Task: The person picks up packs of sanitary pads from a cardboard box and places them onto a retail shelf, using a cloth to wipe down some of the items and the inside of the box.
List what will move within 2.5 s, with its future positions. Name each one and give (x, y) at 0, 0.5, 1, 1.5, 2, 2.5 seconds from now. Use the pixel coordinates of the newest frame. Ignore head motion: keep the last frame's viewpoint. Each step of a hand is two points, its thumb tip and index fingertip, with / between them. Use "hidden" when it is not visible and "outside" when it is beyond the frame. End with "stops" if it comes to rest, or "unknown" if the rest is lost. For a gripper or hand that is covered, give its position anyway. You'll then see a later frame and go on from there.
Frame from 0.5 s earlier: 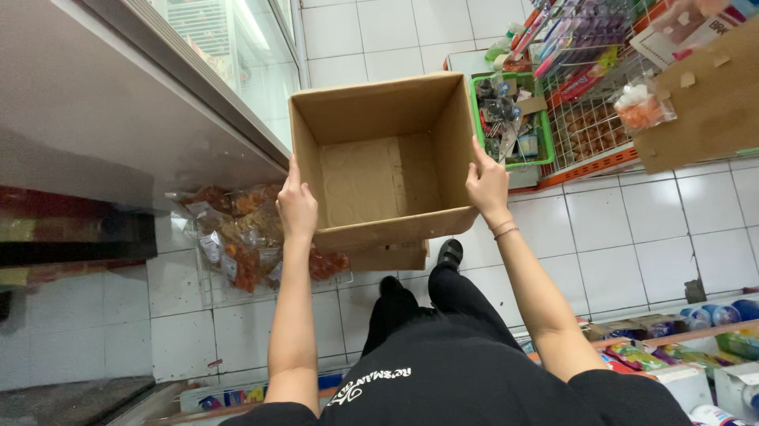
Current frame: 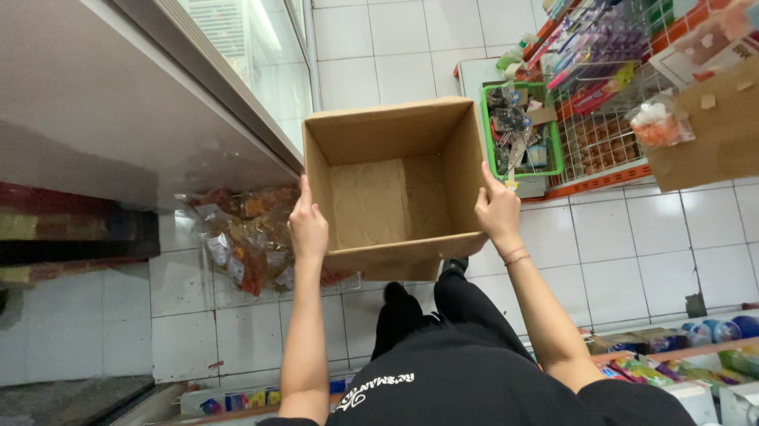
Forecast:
left hand: (315, 208)/(302, 175) (318, 209)/(303, 178) (440, 206)/(440, 182) (736, 277)/(758, 267) outside outside
right hand: (481, 192)/(482, 163) (483, 194)/(485, 165) (527, 202)/(533, 179) outside outside outside

